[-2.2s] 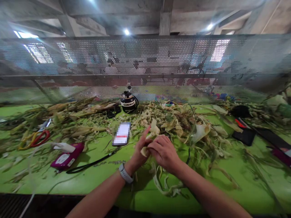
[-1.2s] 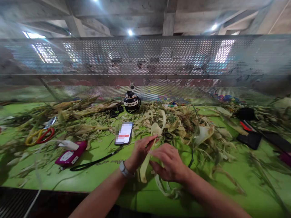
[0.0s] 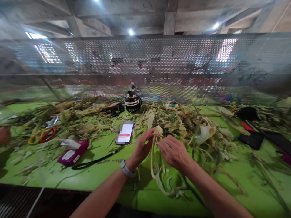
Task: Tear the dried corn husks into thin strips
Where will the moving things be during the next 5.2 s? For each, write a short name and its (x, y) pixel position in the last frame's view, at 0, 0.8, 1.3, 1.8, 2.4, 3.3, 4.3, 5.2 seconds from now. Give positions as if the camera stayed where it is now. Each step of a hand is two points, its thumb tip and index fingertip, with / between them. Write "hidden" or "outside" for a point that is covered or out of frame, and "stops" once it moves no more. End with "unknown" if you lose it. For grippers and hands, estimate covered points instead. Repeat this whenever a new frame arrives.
left hand: (154, 137)/(157, 131) (157, 141)/(159, 131) (157, 139)/(156, 135) (160, 143)/(157, 136) (156, 139)/(154, 137) (157, 138)/(151, 132) (158, 138)/(158, 138) unknown
right hand: (159, 145)/(160, 150) (166, 134)/(165, 138) (165, 135)/(165, 140) (162, 135)/(164, 139) (163, 136)/(164, 139) (162, 137)/(161, 137) (163, 135)/(164, 137) (163, 141)/(161, 142)

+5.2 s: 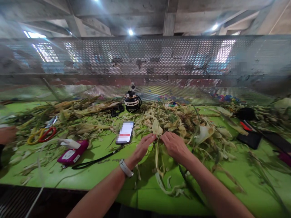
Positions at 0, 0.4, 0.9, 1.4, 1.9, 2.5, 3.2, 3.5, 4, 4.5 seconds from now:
right hand: (164, 140)/(161, 142) (163, 140)/(162, 142) (161, 141)/(160, 142) (161, 141)/(160, 143) (162, 138)/(163, 144) (163, 140)/(162, 142) (164, 134)/(165, 139) (164, 133)/(165, 138) (165, 132)/(168, 138) (163, 137)/(165, 140)

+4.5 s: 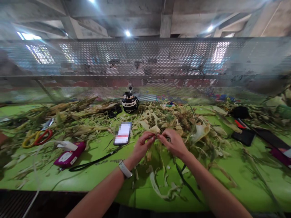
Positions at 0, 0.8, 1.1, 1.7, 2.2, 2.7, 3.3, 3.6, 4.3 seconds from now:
right hand: (160, 136)/(162, 140) (158, 136)/(160, 141) (159, 132)/(162, 139) (159, 137)/(161, 143) (156, 140)/(159, 146) (157, 141)/(161, 147) (152, 148)/(153, 139) (153, 145)/(152, 146) (155, 147)/(154, 147)

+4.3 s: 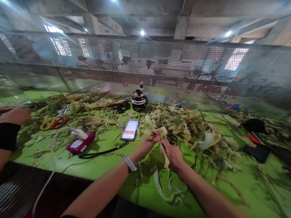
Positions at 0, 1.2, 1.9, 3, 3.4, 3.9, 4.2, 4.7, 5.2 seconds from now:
left hand: (162, 137)/(160, 136) (162, 139)/(162, 136) (163, 141)/(162, 136) (162, 140)/(159, 137) (164, 149)/(162, 146) (165, 143)/(165, 140) (164, 139)/(163, 137) (159, 136)/(157, 134) (160, 137)/(159, 137)
right hand: (161, 148)/(160, 148) (157, 155)/(157, 152) (165, 140)/(162, 140) (163, 139)/(165, 140) (162, 139)/(163, 143) (167, 135)/(168, 140) (167, 135)/(168, 141) (160, 143)/(160, 141) (159, 144)/(157, 144)

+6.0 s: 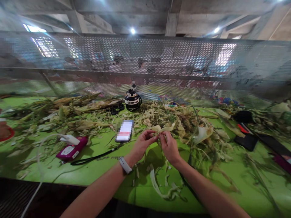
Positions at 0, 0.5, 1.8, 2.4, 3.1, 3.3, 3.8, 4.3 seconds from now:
left hand: (158, 138)/(156, 133) (157, 137)/(156, 134) (160, 142)/(161, 139) (157, 138)/(154, 138) (158, 139)/(155, 138) (158, 140)/(155, 139) stops
right hand: (161, 135)/(159, 136) (160, 134)/(160, 135) (169, 130)/(166, 131) (164, 135)/(167, 131) (168, 128)/(175, 126) (168, 131)/(167, 131) (164, 135)/(157, 132) (161, 136)/(156, 135)

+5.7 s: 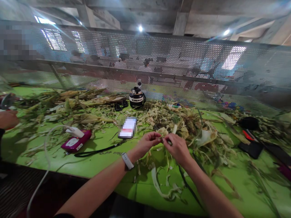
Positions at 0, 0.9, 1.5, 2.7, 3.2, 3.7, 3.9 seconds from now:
left hand: (163, 141)/(161, 137) (165, 142)/(162, 138) (164, 140)/(160, 136) (163, 140)/(158, 136) (164, 142)/(161, 134) (163, 145)/(163, 136) (166, 147)/(164, 142)
right hand: (164, 139)/(164, 142) (165, 139)/(166, 136) (164, 140)/(166, 134) (164, 137)/(168, 131) (164, 137)/(168, 128) (163, 140)/(164, 140) (164, 138)/(165, 139)

